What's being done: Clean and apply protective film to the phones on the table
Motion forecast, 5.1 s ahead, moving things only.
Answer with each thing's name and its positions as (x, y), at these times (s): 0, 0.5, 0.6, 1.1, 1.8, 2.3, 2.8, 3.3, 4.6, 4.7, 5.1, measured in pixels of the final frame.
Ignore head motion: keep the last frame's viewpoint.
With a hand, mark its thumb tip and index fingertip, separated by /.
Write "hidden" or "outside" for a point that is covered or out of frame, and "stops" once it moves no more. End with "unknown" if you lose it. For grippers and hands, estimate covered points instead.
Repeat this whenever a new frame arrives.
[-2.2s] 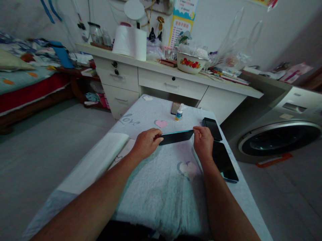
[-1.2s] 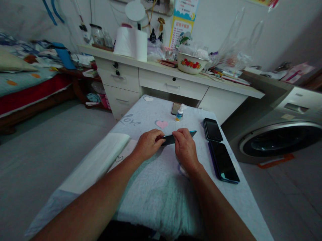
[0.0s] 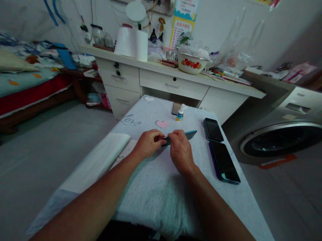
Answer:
blue gradient smartphone: (181, 137) (182, 137) (182, 137) (174, 139) (178, 137) (178, 137) (178, 137) (176, 138) (173, 138) (172, 138) (182, 137)
right hand: (172, 139)/(166, 137) (164, 142)/(158, 141) (163, 142)/(157, 142) (177, 138)/(169, 135) (196, 131)/(191, 128) (196, 131)/(192, 129) (195, 130)/(191, 128) (187, 133)/(181, 130) (178, 136)/(172, 132) (175, 137)/(169, 134) (166, 140)/(159, 137)

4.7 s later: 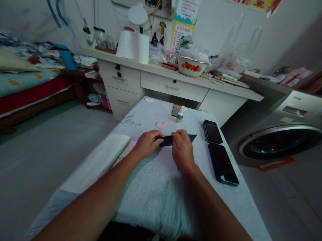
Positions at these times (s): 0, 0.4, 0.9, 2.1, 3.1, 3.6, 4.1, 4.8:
blue gradient smartphone: (172, 140) (182, 139) (175, 140) (175, 140) (172, 140) (177, 140) (177, 140) (172, 140)
right hand: (175, 138)/(169, 135) (167, 141)/(159, 138) (182, 137)/(175, 133) (183, 136)/(178, 133) (176, 139)/(169, 135) (195, 133)/(190, 131) (198, 133)/(195, 132) (177, 139)/(171, 135)

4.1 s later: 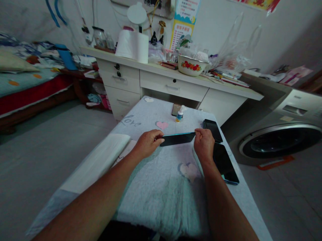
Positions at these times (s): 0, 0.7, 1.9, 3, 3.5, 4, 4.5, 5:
blue gradient smartphone: (177, 139) (172, 139) (178, 139) (176, 146) stops
left hand: (163, 141)/(164, 142) (163, 141)/(164, 141) (164, 141)/(164, 142) (157, 153)/(163, 150) (154, 154)/(163, 149) (160, 153)/(167, 141) (167, 157)/(167, 140) (166, 157)/(167, 141)
right hand: (198, 133)/(195, 131) (176, 138)/(171, 134) (196, 132)/(191, 131) (192, 139)/(191, 140) (188, 140)/(187, 140) (189, 140)/(187, 140) (178, 141)/(175, 142) (185, 138)/(183, 140)

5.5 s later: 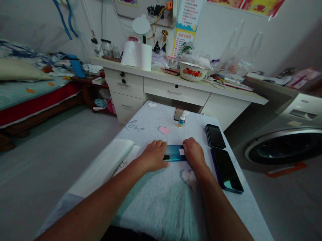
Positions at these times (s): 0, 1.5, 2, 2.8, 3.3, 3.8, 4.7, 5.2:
left hand: (168, 163)/(168, 147) (167, 144)/(168, 145) stops
right hand: (185, 143)/(183, 146) (175, 144)/(172, 146) (187, 143)/(185, 145) (172, 144)/(170, 146) (184, 143)/(182, 145) (174, 144)/(172, 146) (186, 143)/(184, 145) (191, 143)/(189, 144)

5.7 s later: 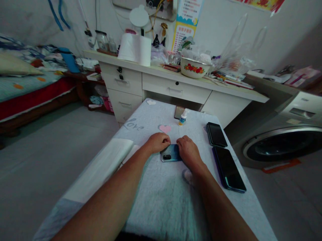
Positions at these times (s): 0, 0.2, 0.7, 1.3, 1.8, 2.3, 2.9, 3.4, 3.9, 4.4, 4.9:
right hand: (179, 143)/(177, 144) (176, 143)/(173, 144) (179, 143)/(177, 144) (178, 142)/(176, 144) (175, 143)/(173, 145) (189, 142)/(187, 144) (185, 142)/(183, 143) (173, 143)/(172, 145) (183, 142)/(182, 144) (192, 142)/(190, 144) (189, 142)/(187, 144)

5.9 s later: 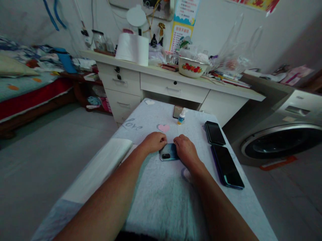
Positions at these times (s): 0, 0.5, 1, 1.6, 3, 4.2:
right hand: (176, 142)/(174, 144) (172, 143)/(170, 145) (185, 141)/(183, 143) (193, 141)/(191, 142) (187, 142)/(186, 144) (173, 142)/(172, 145)

